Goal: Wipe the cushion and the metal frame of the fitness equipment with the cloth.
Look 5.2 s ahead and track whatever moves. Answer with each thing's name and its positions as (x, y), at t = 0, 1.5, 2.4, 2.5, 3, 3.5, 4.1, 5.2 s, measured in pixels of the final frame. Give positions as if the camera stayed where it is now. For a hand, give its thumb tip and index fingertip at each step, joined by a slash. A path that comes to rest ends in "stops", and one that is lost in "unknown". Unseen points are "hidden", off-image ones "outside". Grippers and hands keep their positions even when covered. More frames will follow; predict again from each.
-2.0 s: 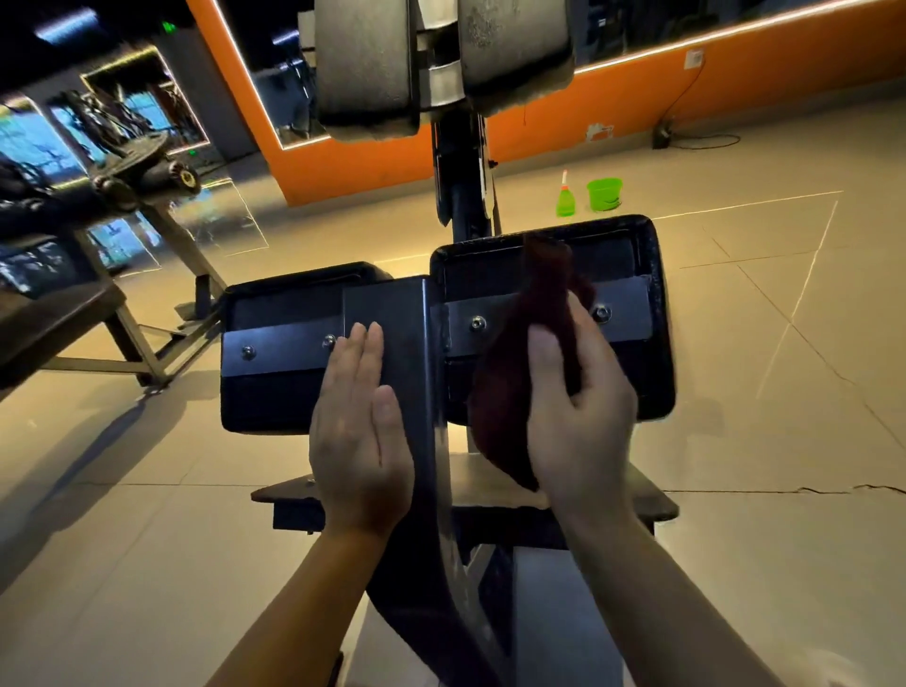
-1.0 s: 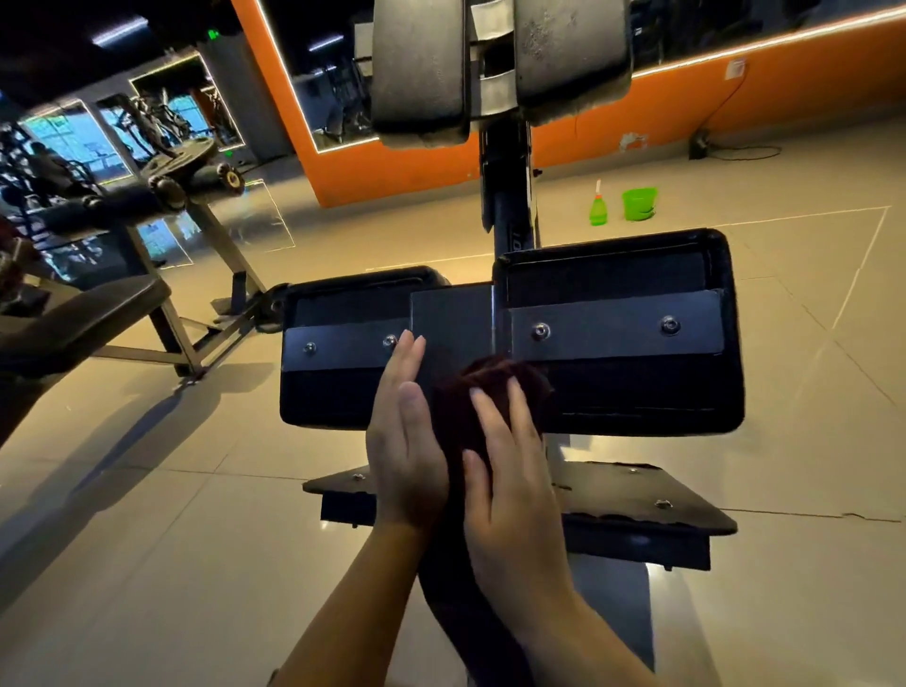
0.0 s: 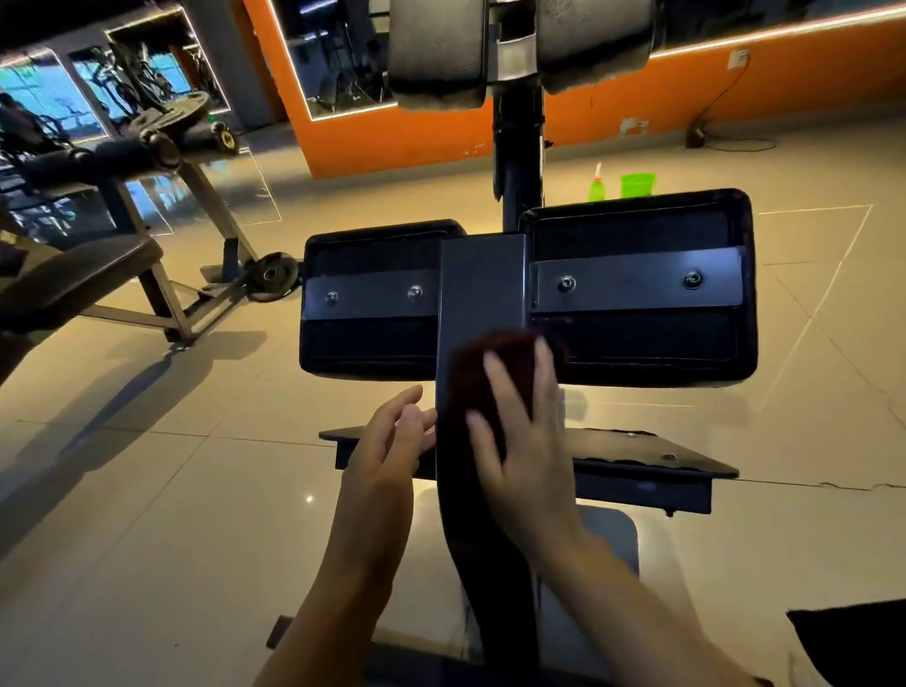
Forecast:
dark red cloth: (495, 380) (488, 341) (500, 329) (504, 416) (505, 394) (529, 587) (533, 556) (523, 526)
left hand: (432, 401)/(430, 385) (436, 426)/(446, 390) (420, 415)/(448, 395) (426, 414)/(453, 388) (479, 443)/(473, 395) (512, 506)/(521, 431) (511, 497)/(525, 442) (496, 496)/(505, 438)
right hand: (469, 407)/(486, 345) (487, 330)/(499, 291) (471, 350)/(497, 293) (473, 452)/(510, 395) (487, 414)/(534, 367) (506, 599)/(551, 554) (501, 584)/(541, 544) (500, 536)/(539, 499)

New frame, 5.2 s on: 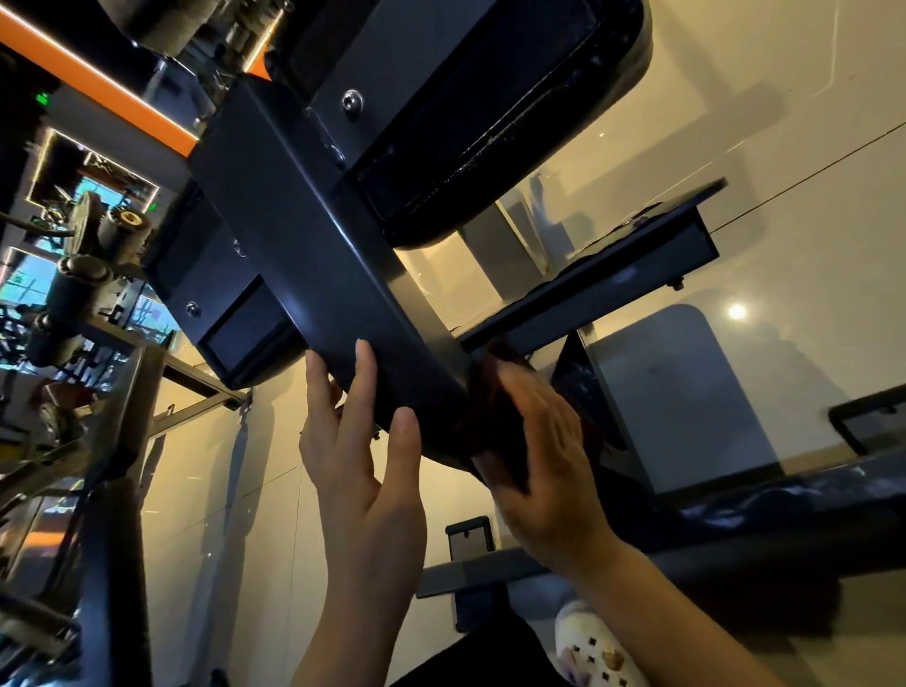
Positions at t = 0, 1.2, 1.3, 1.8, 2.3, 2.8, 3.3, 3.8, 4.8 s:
dark red cloth: (498, 411) (607, 470) (579, 462) (611, 474) (545, 438) (573, 457) (547, 445) (603, 465) (703, 513)
left hand: (411, 411)/(369, 345) (471, 413)/(369, 343) (470, 414)/(368, 346) (471, 414)/(369, 342) (473, 417)/(369, 345) (472, 416)/(374, 343) (416, 412)/(371, 344) (512, 533)/(476, 456) (620, 559)/(608, 524)
right hand: (476, 436)/(504, 370) (599, 495)/(614, 445) (556, 478)/(583, 422) (601, 495)/(612, 449) (527, 455)/(550, 417) (551, 477)/(570, 416) (530, 457)/(553, 408) (602, 484)/(591, 454) (643, 535)/(640, 506)

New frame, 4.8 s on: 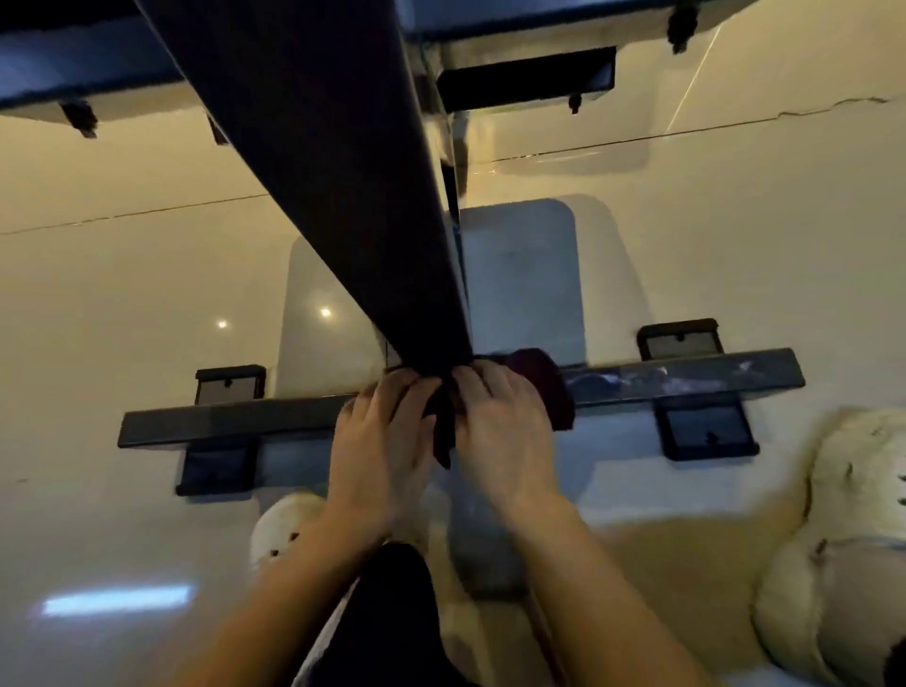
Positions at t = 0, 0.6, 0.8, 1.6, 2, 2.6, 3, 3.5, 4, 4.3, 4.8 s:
dark red cloth: (527, 385) (720, 364) (720, 367) (681, 372) (557, 391) (686, 376) (512, 392) (642, 385) (480, 395) (545, 394) (696, 379)
left hand: (429, 417)/(427, 381) (409, 447)/(399, 396) (407, 448)/(398, 400) (407, 447)/(387, 400) (410, 435)/(394, 405) (417, 438)/(395, 402) (431, 432)/(399, 399) (413, 434)/(394, 392) (402, 439)/(387, 381) (399, 451)/(389, 385) (402, 459)/(393, 396)
right hand: (461, 398)/(466, 371) (684, 342)/(709, 311) (686, 350)/(707, 323) (715, 345)/(717, 329) (580, 366)/(581, 331) (709, 391)/(717, 337) (523, 420)/(527, 363) (663, 389)/(663, 346) (451, 423)/(433, 362) (543, 413)/(540, 357) (659, 405)/(665, 340)

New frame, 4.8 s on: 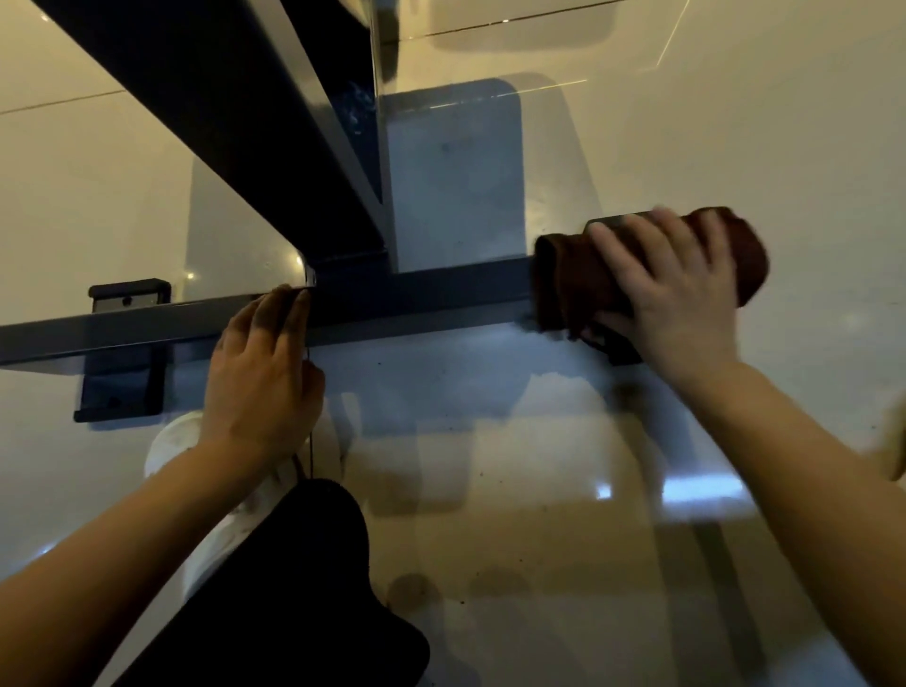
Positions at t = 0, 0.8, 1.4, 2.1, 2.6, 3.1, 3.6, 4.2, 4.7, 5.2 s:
dark red cloth: (637, 269) (609, 267) (598, 240) (472, 284) (512, 286) (617, 273) (415, 295) (471, 291) (577, 276) outside
left hand: (310, 369)/(298, 299) (364, 298)/(368, 260) (354, 280)/(357, 276) (363, 277)/(349, 266) (356, 277)/(348, 274) (368, 328)/(345, 290) (322, 328)/(304, 307) (424, 331)/(417, 306) (502, 336)/(530, 280) outside
right hand: (597, 301)/(606, 225) (562, 285)/(585, 231) (526, 233)/(545, 263) (436, 302)/(459, 288) (470, 309)/(461, 248) (612, 300)/(572, 232) (380, 351)/(323, 275) (608, 310)/(498, 303) (681, 314)/(616, 278) outside

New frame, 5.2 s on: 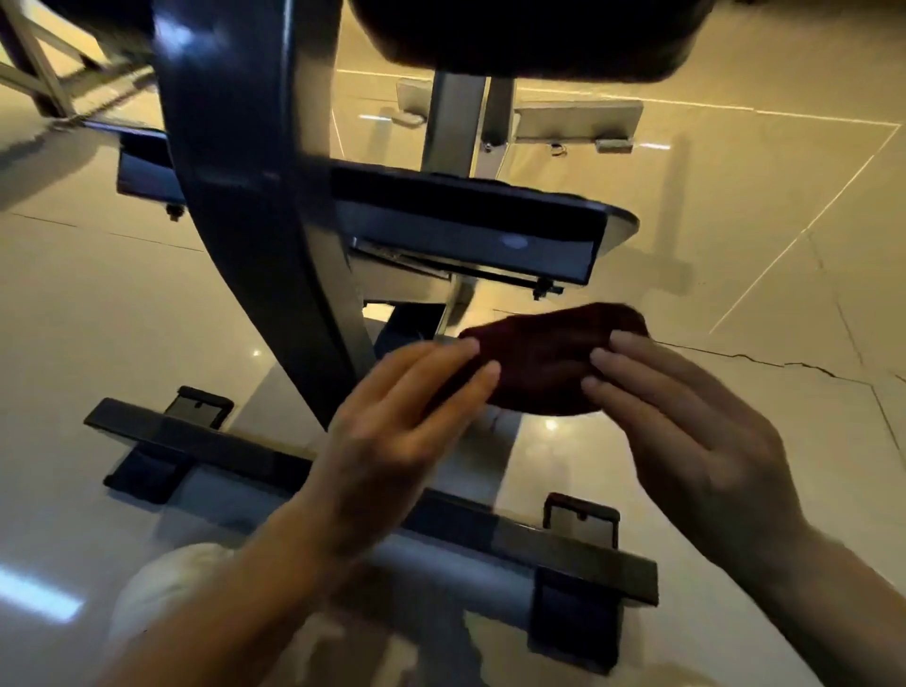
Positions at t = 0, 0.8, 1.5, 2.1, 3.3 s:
dark red cloth: (549, 357) (390, 261) (430, 262) (532, 279) (490, 284)
left hand: (456, 379)/(485, 351) (324, 174)/(308, 83) (323, 190)/(304, 92) (322, 184)/(297, 90) (315, 185)/(293, 91)
right hand: (616, 392)/(600, 367) (422, 299)/(403, 227) (389, 299)/(388, 236) (489, 303)/(478, 236) (466, 281)/(438, 239)

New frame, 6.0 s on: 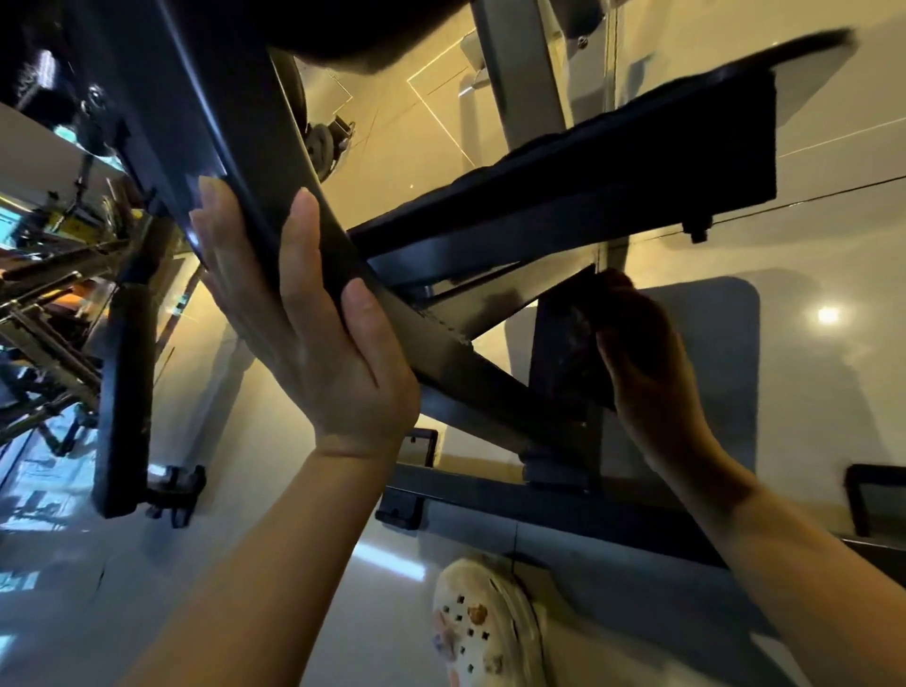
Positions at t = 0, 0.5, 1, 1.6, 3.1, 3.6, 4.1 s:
dark red cloth: hidden (589, 332) (575, 352) (576, 329) (586, 318) (585, 399) (585, 322)

